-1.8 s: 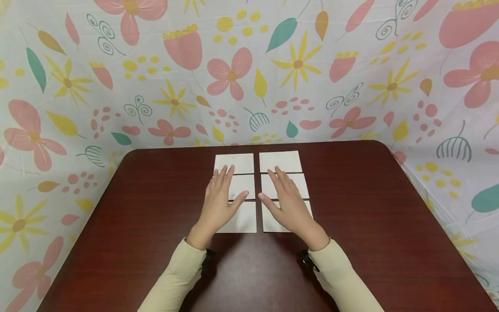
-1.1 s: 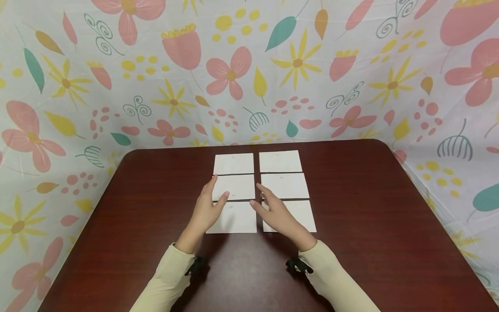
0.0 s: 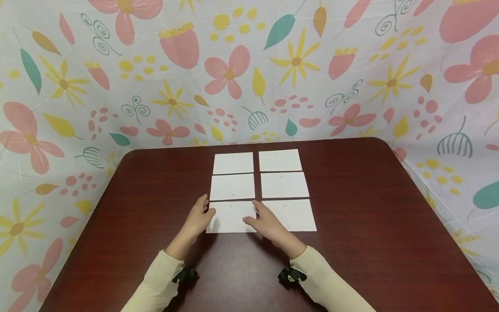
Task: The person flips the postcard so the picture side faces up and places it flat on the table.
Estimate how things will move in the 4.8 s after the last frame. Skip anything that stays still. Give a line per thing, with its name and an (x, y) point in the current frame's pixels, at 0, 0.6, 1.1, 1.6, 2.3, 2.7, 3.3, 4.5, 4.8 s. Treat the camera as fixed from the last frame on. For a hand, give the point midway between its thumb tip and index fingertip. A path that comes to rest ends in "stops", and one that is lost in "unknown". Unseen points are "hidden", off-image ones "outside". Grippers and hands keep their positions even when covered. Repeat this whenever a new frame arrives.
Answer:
pink postcard with red characters: (232, 217) (231, 217) (231, 215) (230, 214) (234, 209) (236, 201) (234, 199) (233, 209) (232, 213)
right hand: (257, 210) (258, 208) (262, 205) (261, 206) (265, 198) (268, 194) (267, 192) (263, 204) (262, 209)

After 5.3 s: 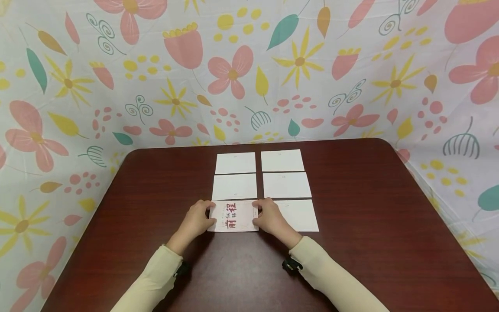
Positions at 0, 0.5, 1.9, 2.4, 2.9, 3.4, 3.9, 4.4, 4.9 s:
left hand: (223, 213) (223, 214) (221, 184) (223, 182) (222, 182) (221, 183) (220, 180) (220, 178) (220, 176)
right hand: (262, 213) (263, 215) (261, 183) (259, 184) (262, 183) (264, 181) (264, 178) (264, 176) (264, 174)

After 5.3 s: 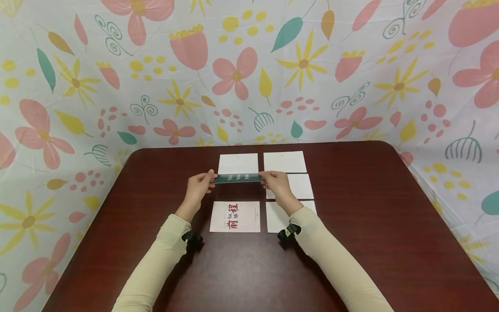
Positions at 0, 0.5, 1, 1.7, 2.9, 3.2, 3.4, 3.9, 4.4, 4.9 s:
left hand: (223, 174) (227, 178) (229, 184) (229, 185) (229, 187) (229, 186) (229, 181) (225, 163) (225, 159) (227, 159)
right hand: (269, 173) (266, 177) (264, 181) (261, 183) (262, 186) (261, 184) (262, 179) (263, 160) stops

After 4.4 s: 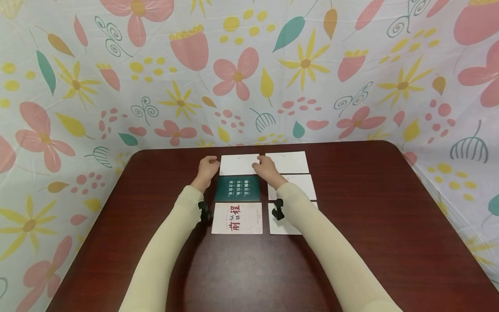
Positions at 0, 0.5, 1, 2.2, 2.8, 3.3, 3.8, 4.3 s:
right hand: (264, 160) (264, 161) (265, 160) (268, 156) (271, 152) (268, 157) (267, 158) (265, 160)

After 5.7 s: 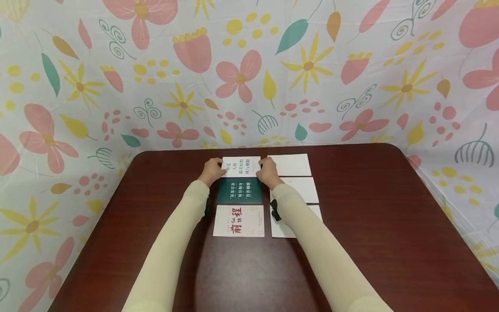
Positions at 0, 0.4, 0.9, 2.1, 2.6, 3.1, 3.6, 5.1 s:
left hand: (232, 166) (235, 163) (248, 158) (275, 164) (275, 163) (274, 159) stops
right hand: (267, 167) (269, 161) (287, 155) (317, 162) (317, 161) (315, 157) stops

